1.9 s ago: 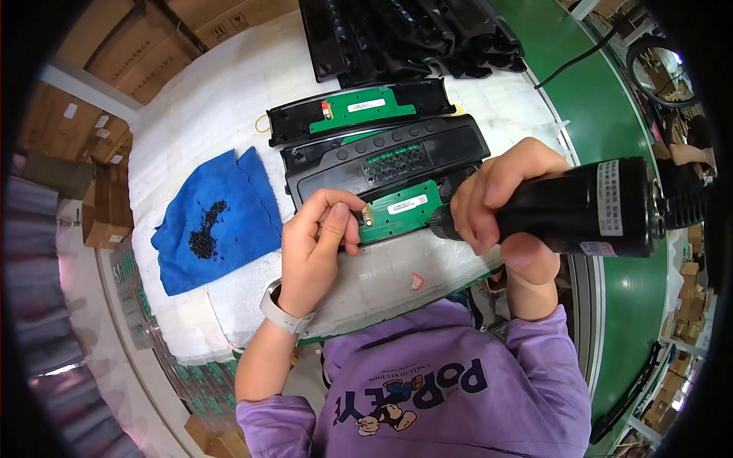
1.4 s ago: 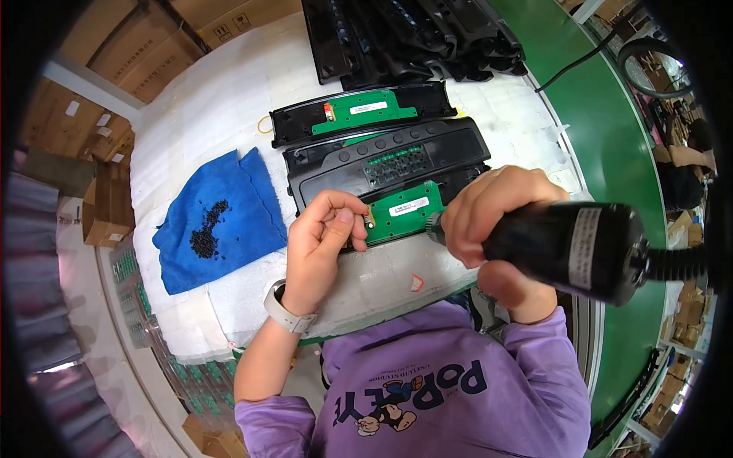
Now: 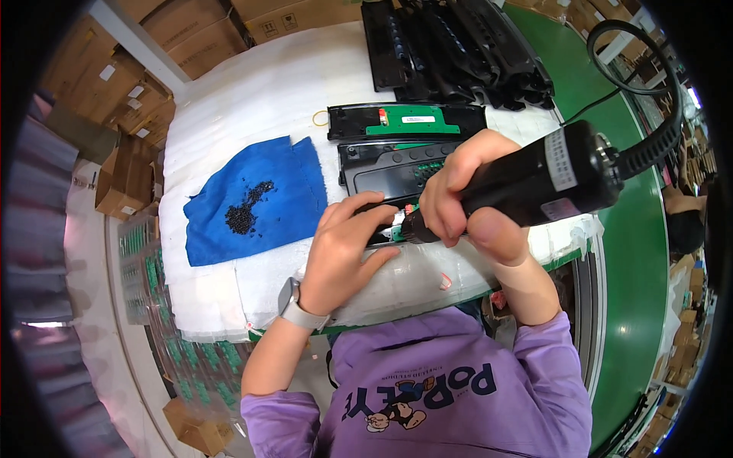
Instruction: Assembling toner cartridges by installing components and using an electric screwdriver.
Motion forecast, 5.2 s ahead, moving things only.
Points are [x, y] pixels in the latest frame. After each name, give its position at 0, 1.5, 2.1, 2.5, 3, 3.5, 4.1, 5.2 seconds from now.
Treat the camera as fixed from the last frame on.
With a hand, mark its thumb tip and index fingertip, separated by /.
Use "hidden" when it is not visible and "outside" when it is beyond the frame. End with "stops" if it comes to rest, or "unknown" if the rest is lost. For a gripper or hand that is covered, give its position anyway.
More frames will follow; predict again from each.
black electric screwdriver: [515, 185] [549, 205] [547, 186] [557, 190] [567, 189] [576, 178] [601, 192] [622, 221]
left hand: [392, 251]/[392, 209] [281, 227]/[275, 221] [321, 221]/[314, 211] [374, 235]/[371, 225] [400, 245]/[397, 236] [434, 259]/[420, 228] [413, 250]/[418, 233] [415, 250]/[420, 236]
right hand: [463, 219]/[456, 170] [562, 293]/[526, 199] [598, 211]/[551, 155] [644, 210]/[603, 142] [628, 201]/[588, 148] [629, 179]/[581, 135] [585, 216]/[568, 171] [607, 240]/[598, 196]

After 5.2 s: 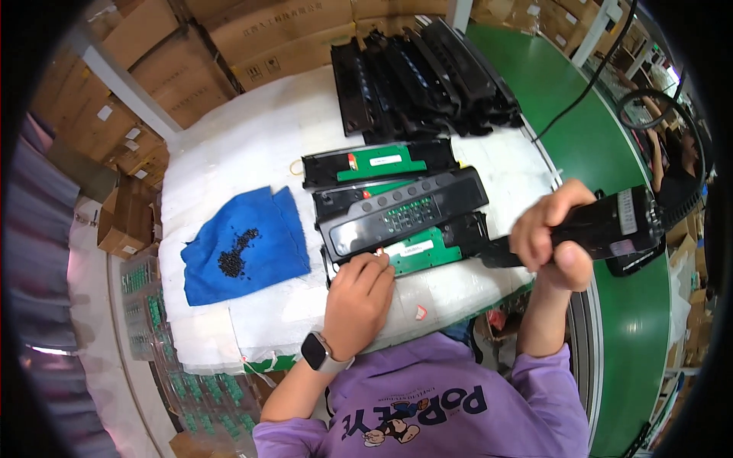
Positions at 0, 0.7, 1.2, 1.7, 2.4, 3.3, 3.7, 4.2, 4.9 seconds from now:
black electric screwdriver: [578, 232] [537, 197] stops
black panel with green board fitted: [378, 163] [368, 163] [371, 166] [351, 166] [374, 252] [378, 262] [408, 281] [626, 204] [659, 216]
black panel with green board fitted: [372, 192] [372, 192] [372, 192] [372, 192] [389, 202] [385, 222] [388, 254] hidden hidden
black panel with button face: [404, 213] [404, 213] [404, 213] [404, 213] [393, 229] [396, 243] [391, 267] hidden hidden
black panel with green board fitted: [410, 251] [410, 251] [410, 251] [410, 251] [406, 279] hidden hidden hidden hidden
left hand: [390, 284]/[392, 270] [421, 329]/[424, 297] [411, 320]/[422, 290] [414, 327]/[425, 299] [416, 330]/[426, 297] [414, 326]/[418, 307] [397, 340]/[402, 333] [404, 322]/[407, 314] [410, 322]/[416, 319]
right hand: [561, 255]/[551, 212] [409, 174]/[402, 145] [390, 181]/[387, 138] [390, 174]/[375, 128] [419, 247]/[417, 187] [418, 273]/[401, 219] [422, 301]/[399, 252] [618, 231]/[634, 204] [471, 165]/[473, 141]

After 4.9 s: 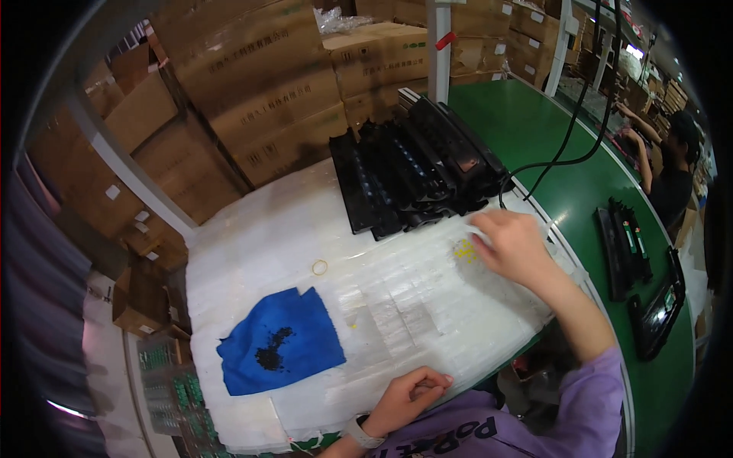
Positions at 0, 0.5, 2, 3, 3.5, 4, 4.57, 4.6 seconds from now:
black plastic panel shell: hidden hidden [433, 350] [440, 371] stops
black plastic panel shell: hidden hidden [408, 313] [425, 332] stops
black plastic panel shell: hidden hidden [367, 185] [382, 257] [407, 288] [402, 294] stops
black plastic panel shell: hidden hidden hidden hidden [392, 190] [376, 181] [313, 229] [311, 231]
left hand: [442, 390]/[446, 386] [447, 389]/[449, 386] [417, 370]/[414, 362] [338, 301]/[338, 294] [372, 279]/[367, 278] [392, 229]/[357, 198] [312, 280]/[283, 249] [308, 283]/[280, 252]
right hand: [479, 248]/[478, 226] [430, 196]/[434, 192] [440, 314]/[434, 290] [455, 346]/[444, 314] [454, 343]/[444, 315] [456, 322]/[450, 300] [457, 316]/[447, 291] [458, 315]/[447, 289]

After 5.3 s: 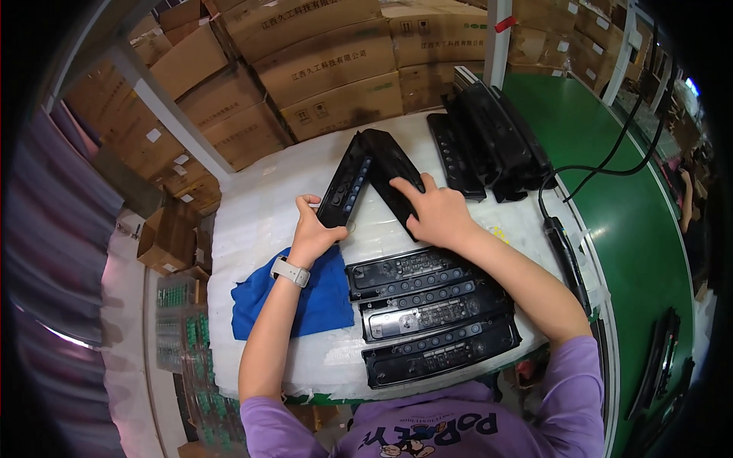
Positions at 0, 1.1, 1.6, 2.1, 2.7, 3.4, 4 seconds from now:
black plastic panel shell: [345, 183] [341, 194] [415, 232] stops
black panel shell with open holes: [396, 181] [421, 163] stops
left hand: [343, 229]/[315, 201] [325, 257]/[303, 216] [367, 263]/[377, 224] [385, 245]/[375, 231] [190, 386]/[188, 388] [265, 450]/[254, 445] [250, 381]/[241, 377]
right hand: [418, 215]/[399, 180] [415, 174]/[422, 171] [442, 236]/[435, 226] [446, 210]/[446, 205] [531, 206]/[530, 187] [386, 317]/[367, 291] [352, 386]/[323, 372]

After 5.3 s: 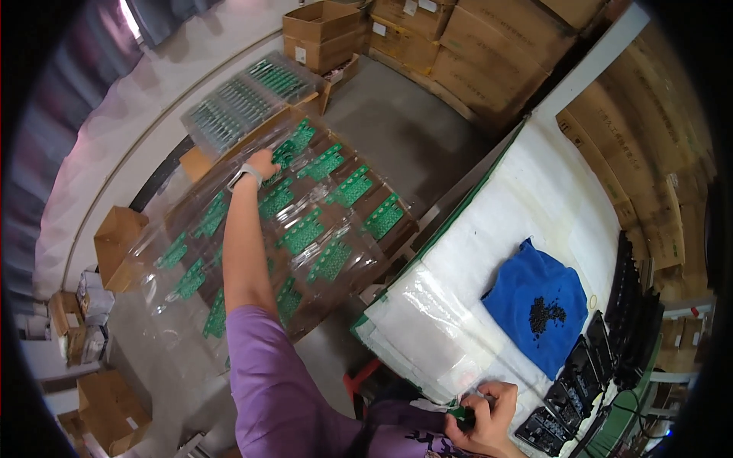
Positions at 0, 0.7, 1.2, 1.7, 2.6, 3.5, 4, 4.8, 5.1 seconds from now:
green circuit board: hidden hidden [565, 430] [550, 449] [547, 428] [553, 432] stops
green circuit board: hidden hidden [565, 418] [595, 378] [586, 385] [587, 387] [613, 388] [572, 403] [570, 403]
green circuit board: [291, 145] [265, 117] [556, 400] [590, 365] [573, 375] stops
left hand: [276, 165]/[269, 154] [279, 121]/[278, 115] [557, 444]/[562, 420] [607, 376]/[603, 380] [593, 387]/[588, 389] [591, 395]/[590, 369] [600, 397]/[601, 361] [595, 391]/[595, 358] [595, 391]/[595, 358]
right hand: [454, 415]/[470, 400] [440, 410]/[455, 394] [563, 446]/[572, 437] outside [535, 445]/[549, 437] [579, 416]/[589, 404] [607, 408]/[607, 405] [564, 423]/[572, 418] [562, 424]/[574, 415]

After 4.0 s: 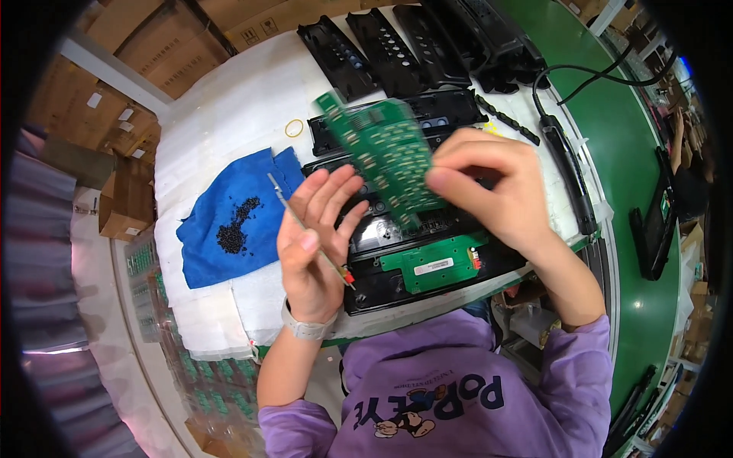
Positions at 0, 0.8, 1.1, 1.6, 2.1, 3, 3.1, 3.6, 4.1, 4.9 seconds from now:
green circuit board: [384, 158] [424, 210] [425, 211] [420, 213] stops
green circuit board: [309, 232] [311, 231] [311, 229] [314, 228] [340, 227] [402, 177] [401, 179] [404, 176] [408, 171] [408, 171]
left hand: [312, 230]/[322, 171] [316, 224]/[320, 176] [319, 222]/[321, 175] [323, 221]/[324, 178] [366, 242]/[345, 170] [371, 218]/[349, 173] [374, 220]/[354, 176] [374, 220]/[366, 184] [248, 221]/[237, 212] [223, 192]/[232, 197]
right hand: [434, 178]/[434, 173] [463, 231]/[459, 218] [465, 233]/[459, 211] [449, 239]/[443, 218] [380, 236]/[357, 221] [424, 165]/[403, 148] [424, 172]/[402, 152] [428, 168]/[414, 129] [441, 157]/[433, 120] [560, 172]/[575, 162]

